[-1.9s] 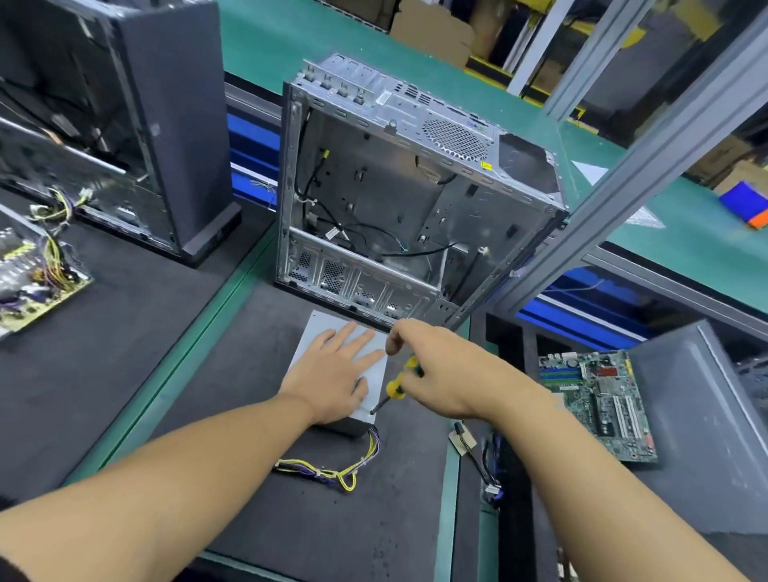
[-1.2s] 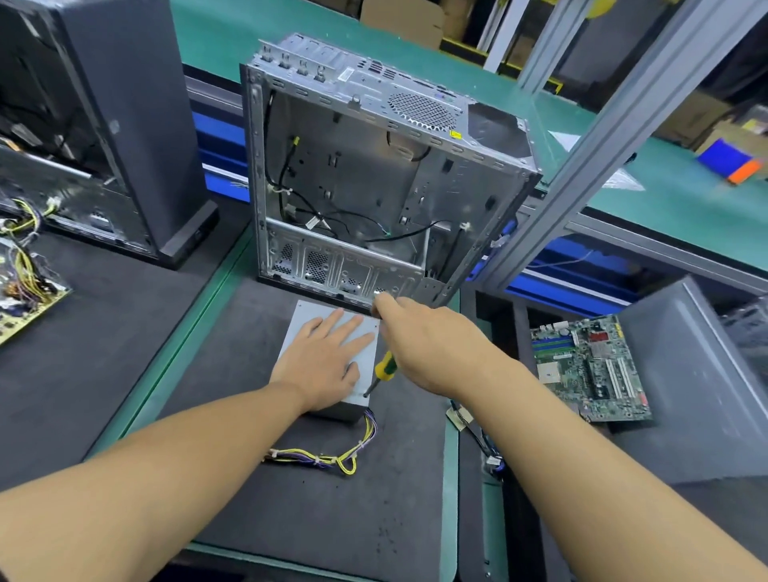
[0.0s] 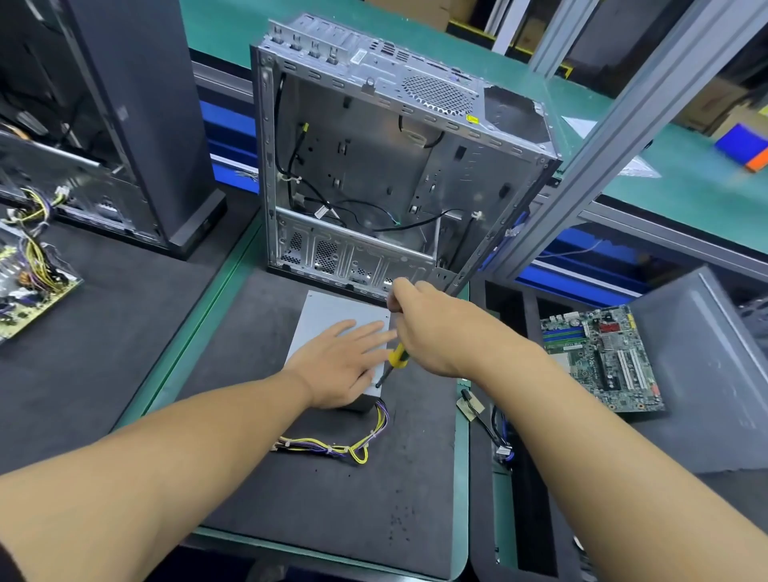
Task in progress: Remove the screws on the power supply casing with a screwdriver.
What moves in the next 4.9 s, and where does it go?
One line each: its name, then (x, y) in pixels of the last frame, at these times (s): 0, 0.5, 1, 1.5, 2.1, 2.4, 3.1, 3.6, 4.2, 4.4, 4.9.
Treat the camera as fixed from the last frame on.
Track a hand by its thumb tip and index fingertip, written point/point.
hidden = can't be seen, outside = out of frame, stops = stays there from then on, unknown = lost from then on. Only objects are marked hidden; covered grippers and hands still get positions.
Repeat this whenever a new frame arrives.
left hand: (370, 368)/(393, 350) (380, 401)/(383, 364) (386, 399)/(378, 371) (384, 398)/(387, 363) (384, 401)/(387, 366) (386, 399)/(390, 360) (385, 400)/(381, 366) (384, 400)/(383, 368) (378, 391)/(389, 359) (369, 384)/(365, 366) (369, 383)/(359, 369)
right hand: (402, 327)/(400, 312) (402, 343)/(401, 323) (388, 341)/(393, 321) (399, 318)/(421, 310) (407, 350)/(389, 312) (409, 322)/(407, 305) (396, 317)/(410, 310) (394, 304)/(402, 307) (398, 335)/(401, 317) (405, 310)/(408, 308) (402, 331)/(394, 319)

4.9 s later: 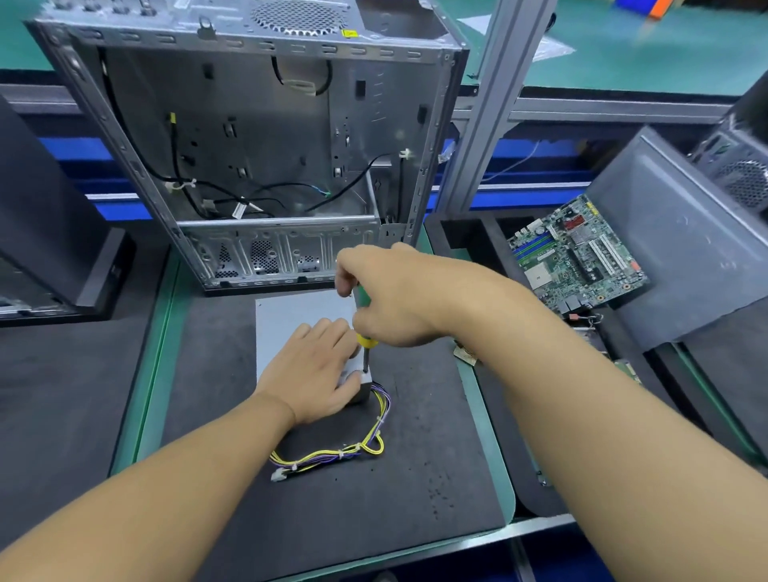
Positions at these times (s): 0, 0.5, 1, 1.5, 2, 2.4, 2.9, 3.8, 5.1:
grey power supply unit with cables: (310, 343) (310, 343) (310, 343) (310, 343) (310, 343) (310, 343) (310, 343) (310, 343) (299, 362)
green and yellow screwdriver: (366, 336) (367, 335) (369, 328) (369, 336) (367, 331) (369, 334) (383, 337) (734, 353) (475, 320)
left hand: (355, 370)/(340, 360) (355, 375)/(351, 361) (356, 369)/(360, 366) (359, 375)/(371, 368) (362, 373)/(367, 365) (361, 372)/(370, 365) (365, 367)/(369, 369) (556, 414)/(566, 423) (353, 311)/(272, 292)
right hand: (361, 307)/(348, 297) (341, 305)/(348, 287) (337, 274)/(361, 274) (355, 289)/(353, 283) (361, 321)/(354, 297) (362, 319)/(354, 295) (364, 292)/(364, 293) (741, 299)/(741, 288) (465, 273)/(463, 258)

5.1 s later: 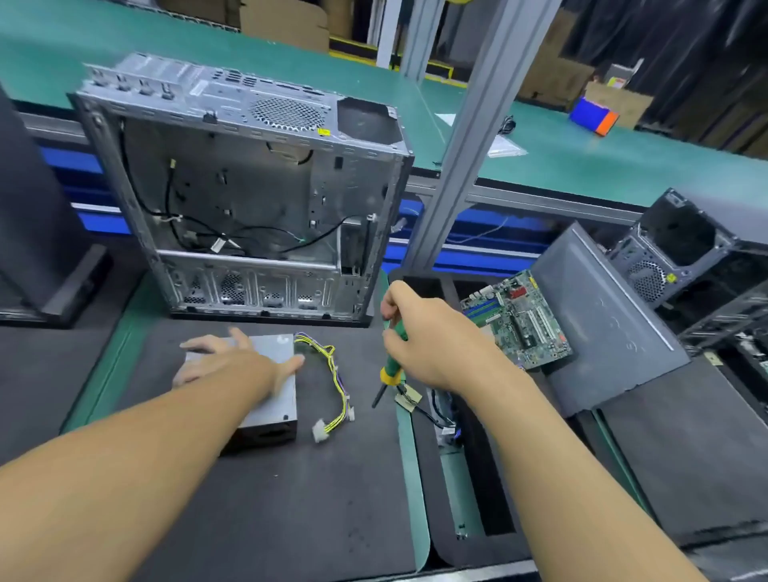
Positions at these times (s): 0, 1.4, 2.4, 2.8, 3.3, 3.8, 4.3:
green and yellow screwdriver: (392, 367) (297, 370) (287, 377) (287, 377) (293, 375) (281, 386) (281, 386)
left hand: (304, 349)/(233, 323) (289, 416)/(289, 413) (287, 420)/(283, 417) (261, 410)/(293, 393) (287, 415)/(291, 413) (265, 399)/(294, 374) (261, 369)/(257, 340)
right hand: (389, 327)/(389, 315) (293, 327)/(296, 334) (275, 365)/(279, 355) (272, 362)/(282, 347) (283, 357)/(290, 346) (251, 355)/(293, 345) (261, 351)/(283, 344)

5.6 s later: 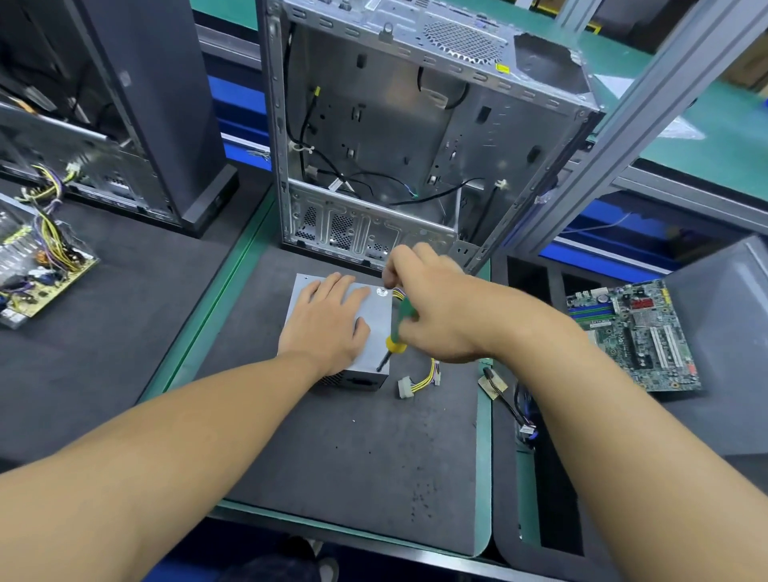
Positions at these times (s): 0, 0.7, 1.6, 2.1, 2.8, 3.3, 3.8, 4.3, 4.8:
left hand: (357, 317)/(360, 290) (357, 317)/(360, 289) (358, 319)/(360, 291) (358, 321)/(357, 291) (360, 325)/(361, 292) (361, 322)/(361, 292) (369, 344)/(381, 313) (360, 336)/(374, 318) (360, 346)/(386, 343)
right hand: (405, 318)/(395, 293) (396, 286)/(401, 289) (396, 310)/(396, 294) (387, 280)/(403, 282) (386, 301)/(389, 292) (390, 288)/(411, 290) (408, 292)/(405, 287) (393, 299)/(392, 289) (405, 275)/(417, 276)

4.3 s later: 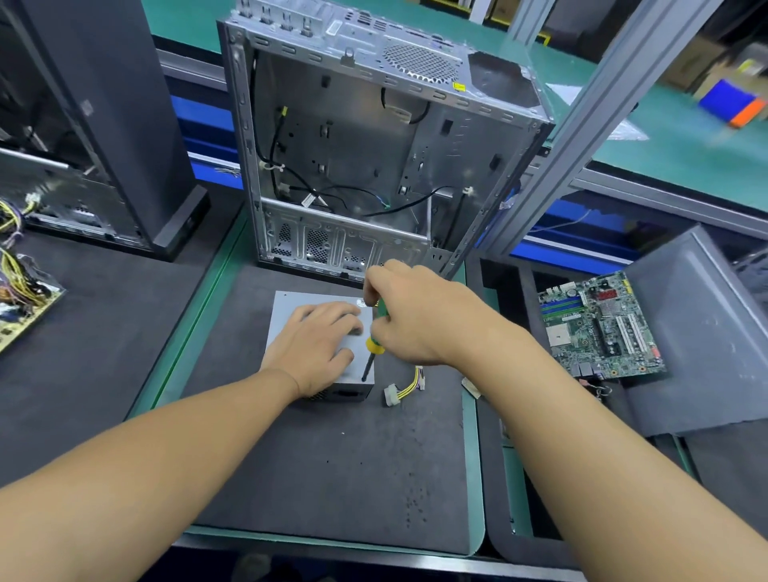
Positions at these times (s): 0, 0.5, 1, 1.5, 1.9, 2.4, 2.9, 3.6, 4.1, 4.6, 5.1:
grey power supply unit with cables: (319, 344) (319, 344) (319, 344) (319, 344) (319, 344) (319, 344) (319, 344) (319, 344) outside outside outside
green and yellow screwdriver: (377, 341) (381, 341) (385, 342) (563, 378) (742, 515) (697, 450) (431, 364) (176, 333) (21, 339) outside outside
left hand: (343, 350)/(356, 331) (344, 359)/(369, 354) (369, 383)/(367, 378) (434, 435)/(440, 440) (544, 478)/(550, 484) (528, 429)/(521, 391) (317, 388)/(354, 307) (103, 363)/(153, 271) outside/(47, 292) outside outside
right hand: (373, 311)/(371, 302) (382, 288)/(393, 288) (394, 319)/(389, 312) (595, 362)/(579, 352) outside/(756, 486) (724, 439)/(712, 421) (439, 339)/(436, 330) (177, 312)/(178, 303) (19, 321)/(16, 309) outside outside

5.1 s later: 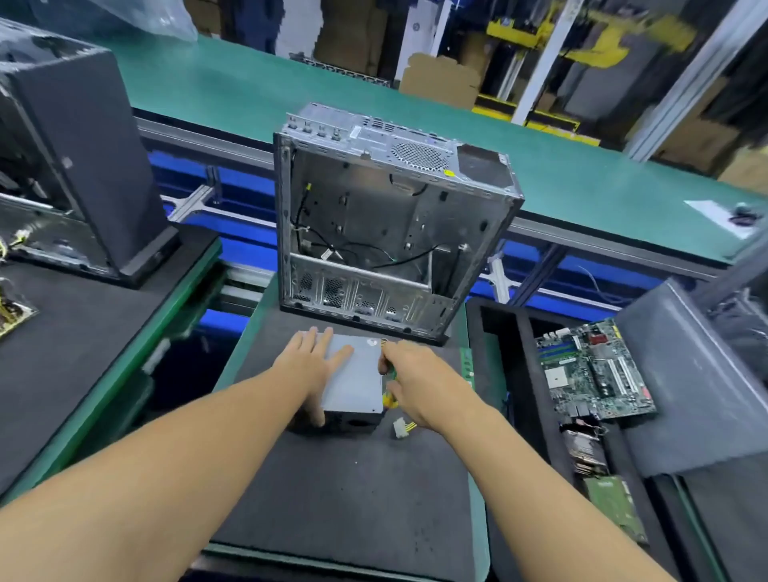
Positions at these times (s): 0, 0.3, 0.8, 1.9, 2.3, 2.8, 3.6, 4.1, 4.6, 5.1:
grey power supply unit with cables: (338, 380) (341, 386) (330, 421) (333, 394) (340, 404) (329, 393) stops
green and yellow screwdriver: (390, 397) (396, 425) (411, 433) (412, 419) (417, 425) (412, 426) (402, 325) (399, 325) (388, 327) (387, 333)
left hand: (322, 419)/(348, 338) (326, 420)/(354, 341) (324, 411)/(341, 387) (331, 418)/(359, 356) (360, 435)/(379, 355) (370, 405)/(374, 341) (378, 366)/(376, 373) (379, 368)/(375, 370) (375, 365)/(378, 368) (341, 351)/(339, 361)
right hand: (397, 378)/(386, 367) (403, 405)/(393, 396) (414, 432)/(409, 424) (404, 404)/(416, 388) (410, 415)/(420, 397) (400, 408)/(415, 394) (393, 304)/(411, 298) (380, 308)/(411, 301) (372, 314)/(392, 297) (383, 314)/(390, 312)

